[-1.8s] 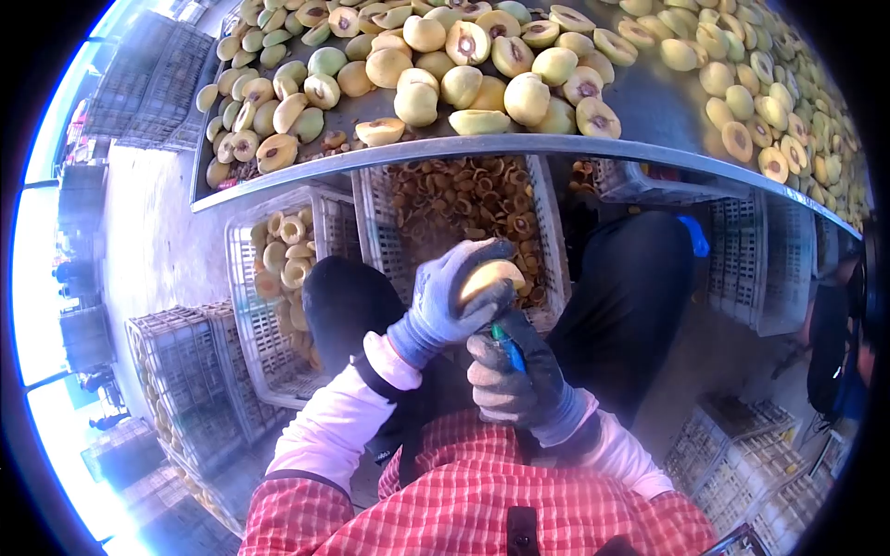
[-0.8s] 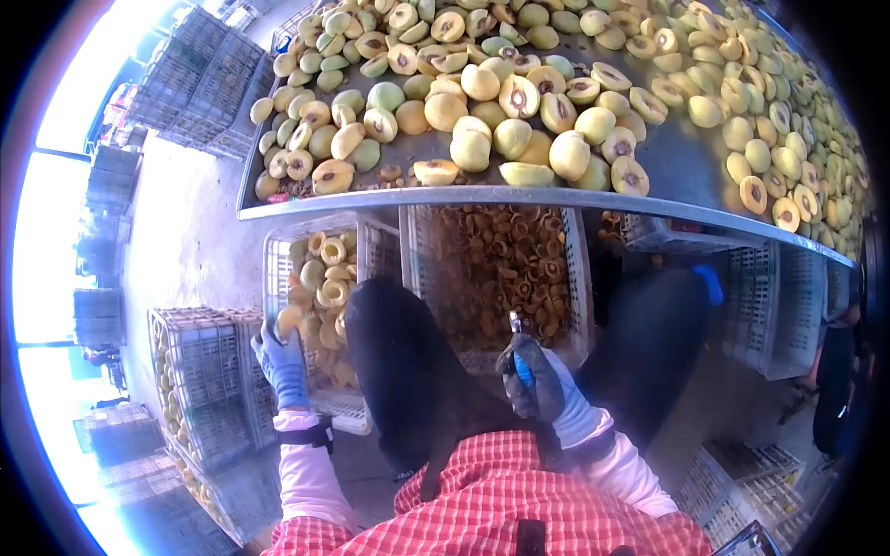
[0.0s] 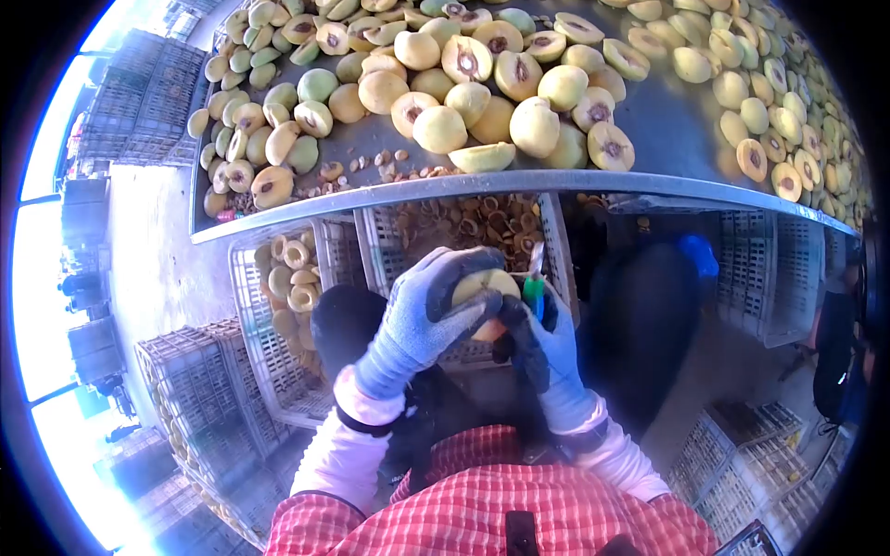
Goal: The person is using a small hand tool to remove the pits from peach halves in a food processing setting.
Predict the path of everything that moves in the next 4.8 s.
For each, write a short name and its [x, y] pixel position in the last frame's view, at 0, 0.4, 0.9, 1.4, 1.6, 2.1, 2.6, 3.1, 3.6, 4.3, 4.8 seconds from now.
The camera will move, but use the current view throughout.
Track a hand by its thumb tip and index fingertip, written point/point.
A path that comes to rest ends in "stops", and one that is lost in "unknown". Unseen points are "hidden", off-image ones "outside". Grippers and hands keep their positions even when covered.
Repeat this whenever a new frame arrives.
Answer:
pitting tool with green and blue handle: [534, 286] [530, 321] [508, 358] [507, 366] [511, 390] [489, 347] [489, 323] [544, 308] [512, 356] [522, 348] [525, 355]
yellow peach half: [485, 296] [465, 318] [472, 333] [490, 338] [500, 340] hidden hidden hidden hidden hidden hidden
yellow peach half: [271, 186] [271, 186] [271, 186] [271, 186] [271, 186] [271, 186] [326, 169] [498, 308] [481, 320] [495, 326] [496, 331]
left hand: [486, 301]/[486, 259] [459, 310]/[462, 280] [454, 319]/[470, 298] [488, 325]/[495, 306] [513, 334]/[521, 321] [286, 279]/[263, 266] [336, 181]/[311, 165] [497, 329]/[482, 278] [472, 311]/[469, 286] [497, 320]/[483, 300] [504, 329]/[479, 301]
right hand: [503, 304]/[505, 284] [507, 329]/[516, 304] [490, 368]/[497, 360] [498, 386]/[485, 380] [526, 368]/[522, 421] [499, 338]/[464, 363] [488, 325]/[467, 337] [506, 343]/[515, 294] [505, 373]/[510, 355] [517, 365]/[509, 339] [517, 374]/[515, 343]

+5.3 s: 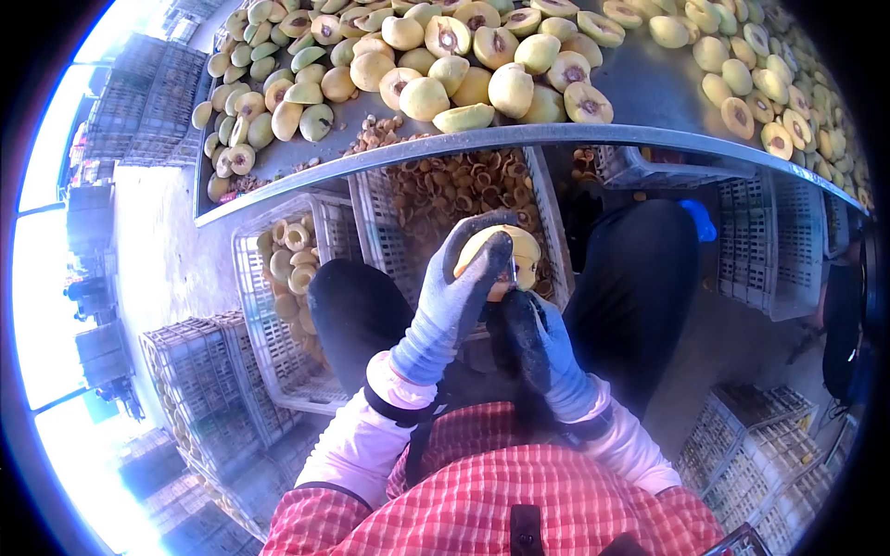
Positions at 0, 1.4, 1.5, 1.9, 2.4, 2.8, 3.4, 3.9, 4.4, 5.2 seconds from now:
pitting tool with green and blue handle: [516, 288] [492, 286] [488, 284] [507, 279] [493, 261] [486, 254] [495, 314] [554, 269] [507, 325] [521, 317]
yellow peach half: [501, 259] [440, 297] [441, 301] [274, 281] hidden hidden hidden hidden hidden hidden
yellow peach half: [286, 118] [286, 118] [286, 118] [286, 118] [314, 107] [441, 216] [475, 275] [484, 274] [491, 279] [492, 285]
greenish peach half: [316, 122] [316, 122] [316, 122] [316, 122] [339, 127] [376, 130] stops
left hand: [509, 243]/[506, 220] [446, 294]/[434, 269] [451, 302]/[429, 272] [279, 286]/[258, 277] [329, 116]/[308, 95] [431, 195]/[445, 181] [482, 255]/[480, 259] [484, 267]/[485, 251] [486, 271]/[482, 249] [483, 274]/[480, 248]
right hand: [504, 314]/[491, 303] [470, 305]/[485, 284] [471, 303]/[484, 282] [487, 291]/[487, 286] [479, 276]/[474, 270] [473, 262]/[474, 264] [484, 326]/[485, 310] [527, 272]/[543, 248] [487, 331]/[499, 305] [509, 324]/[517, 313]

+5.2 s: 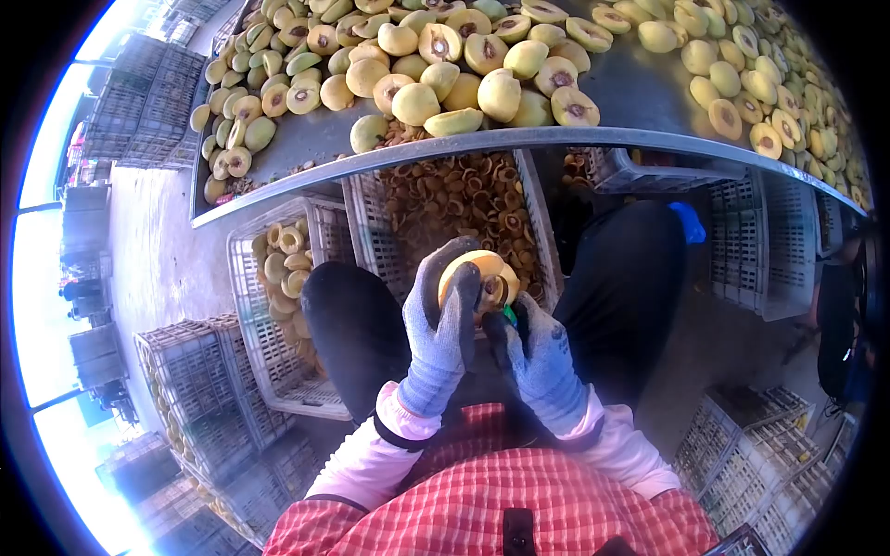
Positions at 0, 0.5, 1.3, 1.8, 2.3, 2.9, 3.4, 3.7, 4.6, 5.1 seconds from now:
pitting tool with green and blue handle: [508, 314] [514, 307] [511, 296] [498, 323] [507, 301] [481, 282] [498, 262] [486, 282] [489, 307] [495, 313]
yellow peach half: [478, 282] [491, 276] [484, 266] [486, 278] [402, 286] hidden hidden hidden hidden hidden
greenish peach half: [369, 133] [369, 133] [369, 133] [369, 133] [369, 133] [376, 143] [385, 154] [458, 244] [461, 284] [468, 286]
peach pit with flesh: hidden hidden hidden hidden hidden hidden [387, 153] [467, 250] [463, 286] hidden
left hand: [468, 270]/[467, 246] [498, 264]/[487, 251] [486, 259]/[480, 241] [494, 280]/[486, 250] [393, 296]/[371, 269] [386, 122]/[353, 118] [369, 170]/[374, 125] [448, 239]/[450, 209] [445, 264]/[458, 241] [472, 270]/[476, 248]
right hand: [496, 321]/[504, 310] [502, 321]/[498, 313] [499, 312]/[496, 296] [507, 305]/[489, 351] [526, 287]/[496, 317] [477, 294]/[462, 287] [489, 275]/[474, 287] [472, 294]/[477, 288] [477, 316]/[493, 300] [482, 327]/[472, 326]

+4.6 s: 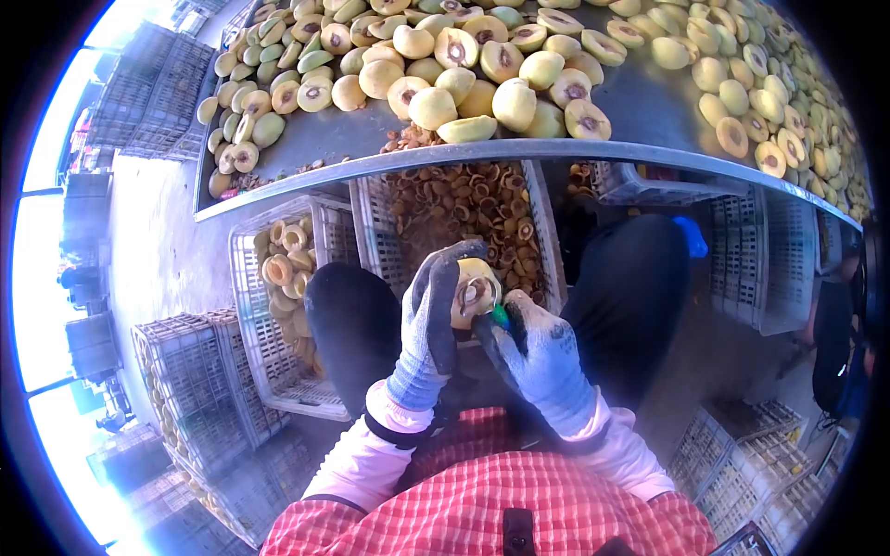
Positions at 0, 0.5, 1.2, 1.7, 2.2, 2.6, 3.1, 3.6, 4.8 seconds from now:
pitting tool with green and blue handle: [499, 316] [504, 322] [493, 356] [485, 351] [506, 349] [510, 350] [484, 319] [510, 278] [490, 305]
greenish peach half: [473, 292] [480, 294] [483, 312] [485, 309] [505, 309] [478, 295] hidden hidden hidden
yellow-green peach half: [466, 129] [466, 129] [466, 129] [466, 129] [466, 129] [466, 129] [466, 129] [468, 115] [460, 277]
yellow peach half: [431, 108] [431, 108] [431, 108] [431, 108] [431, 108] [431, 108] [431, 108] [447, 95] [463, 116]
peach pit with flesh: [474, 295] hidden hidden [480, 322] [499, 320] [508, 320] [480, 293] [506, 251] hidden
left hand: [458, 272]/[470, 249] [485, 279]/[488, 257] [499, 307]/[509, 286] [482, 294]/[505, 290] [496, 289]/[520, 286] [464, 265]/[492, 271] [330, 232]/[299, 217] [472, 127]/[449, 112] [439, 270]/[449, 248]
right hand: [487, 325]/[503, 309] [491, 335]/[480, 334] [505, 341]/[483, 379] [500, 333]/[483, 374] [521, 332]/[505, 379] [526, 334]/[503, 375] [499, 318]/[467, 339] [518, 280]/[483, 299] [477, 314]/[483, 309]

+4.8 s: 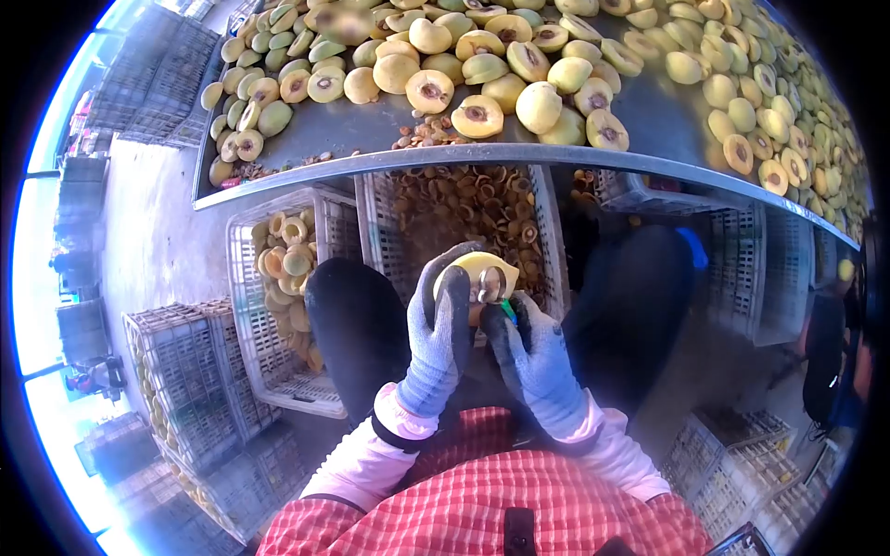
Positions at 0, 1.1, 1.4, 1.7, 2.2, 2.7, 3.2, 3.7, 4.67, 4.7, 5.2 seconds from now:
pitting tool with green and blue handle: [506, 309] [518, 349] [516, 331] [493, 311] [532, 278] [518, 310] [520, 347] [483, 327] [500, 298] [499, 303] [512, 313]
yellow-green peach half: [477, 279] [502, 305] [270, 284] hidden hidden hidden hidden hidden hidden hidden hidden
yellow peach half: [477, 117] [477, 117] [477, 117] [477, 117] [513, 243] [521, 276] [514, 308] hidden hidden hidden hidden
yellow peach half: [430, 92] [430, 92] [430, 92] [430, 92] [430, 92] [430, 92] [430, 92] [430, 92] [482, 263] [488, 266] [491, 279]
peach pit with flesh: [485, 285] [516, 317] [523, 299] hidden hidden hidden hidden hidden hidden hidden hidden
peach pit with flesh: [477, 114] [477, 114] [477, 114] [477, 114] [520, 250] [519, 284] [517, 317] [478, 300] hidden hidden hidden
left hand: [460, 272]/[467, 250] [466, 282]/[500, 283] [279, 288]/[264, 278] [460, 136]/[425, 125] [511, 219]/[506, 204] [516, 263]/[516, 239] [492, 285]/[522, 277] [378, 156]/[345, 139] [482, 262]/[481, 236] [481, 263]/[481, 238] [478, 270]/[482, 246]
right hand: [493, 318]/[498, 312] [539, 327]/[523, 376] [530, 318]/[501, 347] [502, 321]/[479, 325] [521, 286]/[518, 277] [513, 324]/[498, 313] [534, 325]/[521, 372] [500, 312]/[474, 353] [492, 303]/[509, 274] [489, 307]/[506, 283] [501, 324]/[508, 308]

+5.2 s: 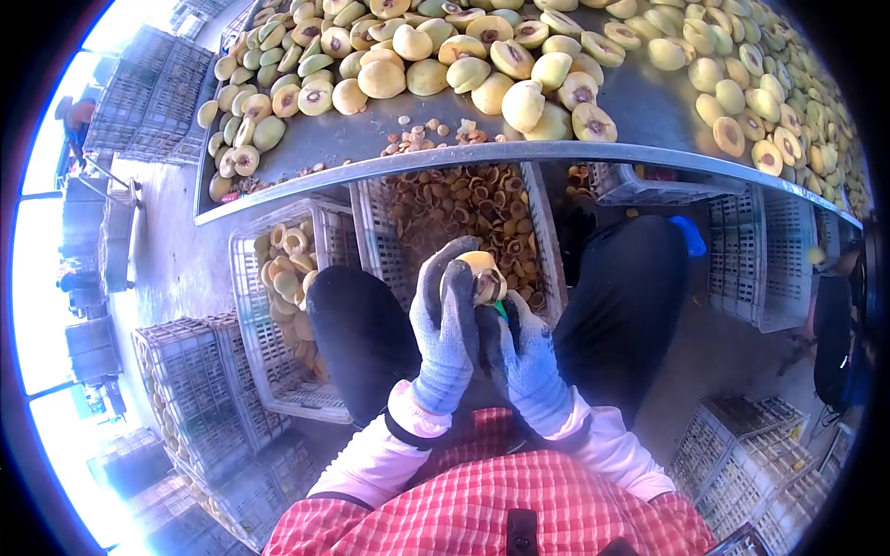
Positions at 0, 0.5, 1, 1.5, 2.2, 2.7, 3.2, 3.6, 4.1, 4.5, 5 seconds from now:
pitting tool with green and blue handle: [499, 309] [506, 337] [490, 323] [496, 319] [536, 295] [538, 309] [522, 327] [510, 338] [529, 346] [524, 319] [519, 286]
yellow peach half: [477, 277] [506, 290] [287, 270] hidden hidden hidden hidden hidden hidden hidden hidden
yellow peach half: [592, 124] [592, 124] [592, 124] [586, 67] [505, 101] [498, 103] stops
pale yellow peach half: [523, 106] [523, 106] [523, 106] [547, 71] [377, 120] [385, 123] stops
yellow-green peach half: [549, 125] [549, 125] [549, 125] [526, 104] [487, 117] [459, 128] [459, 128] [459, 128] [459, 128] [459, 128] [470, 120]
yellow peach half: [492, 93] [492, 93] [492, 93] [492, 93] [509, 180] [521, 274] [511, 297] [498, 286] [500, 297] hidden hidden
peach pit with flesh: hidden hidden hidden hidden hidden [526, 285] [511, 308] [518, 310] [528, 313] [525, 288] [524, 264]
left hand: [460, 267]/[465, 244] [503, 279]/[511, 261] [296, 266]/[272, 256] [607, 127]/[601, 90] [502, 137]/[509, 92] [507, 256]/[521, 239] [516, 270]/[521, 273] [509, 277]/[512, 261] [456, 262]/[512, 276] [288, 290]/[275, 277] [498, 132]/[451, 113]
right hand: [488, 320]/[495, 304] [516, 319]/[502, 366] [503, 310]/[477, 348] [506, 294]/[484, 318] [541, 297]/[517, 318] [526, 320]/[527, 297] [508, 341]/[504, 338] [520, 324]/[497, 365] [545, 322]/[527, 375] [532, 300]/[508, 337] [523, 281]/[498, 305]

